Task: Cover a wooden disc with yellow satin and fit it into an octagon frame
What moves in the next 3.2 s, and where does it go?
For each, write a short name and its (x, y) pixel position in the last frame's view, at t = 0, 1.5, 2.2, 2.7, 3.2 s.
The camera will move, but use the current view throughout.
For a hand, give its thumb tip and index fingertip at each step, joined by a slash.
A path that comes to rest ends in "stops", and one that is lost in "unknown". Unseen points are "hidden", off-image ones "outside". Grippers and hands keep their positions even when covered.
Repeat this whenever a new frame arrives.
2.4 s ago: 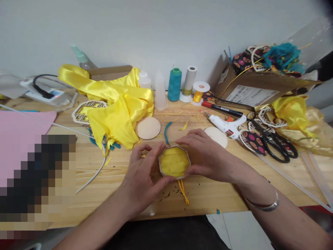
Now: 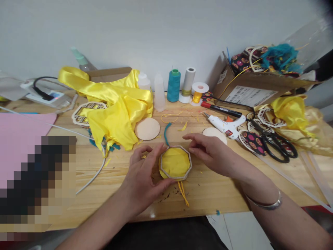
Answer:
thin wooden octagon frame: (175, 162) (163, 154) (174, 160) stops
left hand: (172, 176)/(167, 145) (149, 162)/(152, 160) (161, 161)/(162, 151) stops
right hand: (192, 148)/(182, 138) (183, 171)/(174, 157) (183, 152)/(181, 148) stops

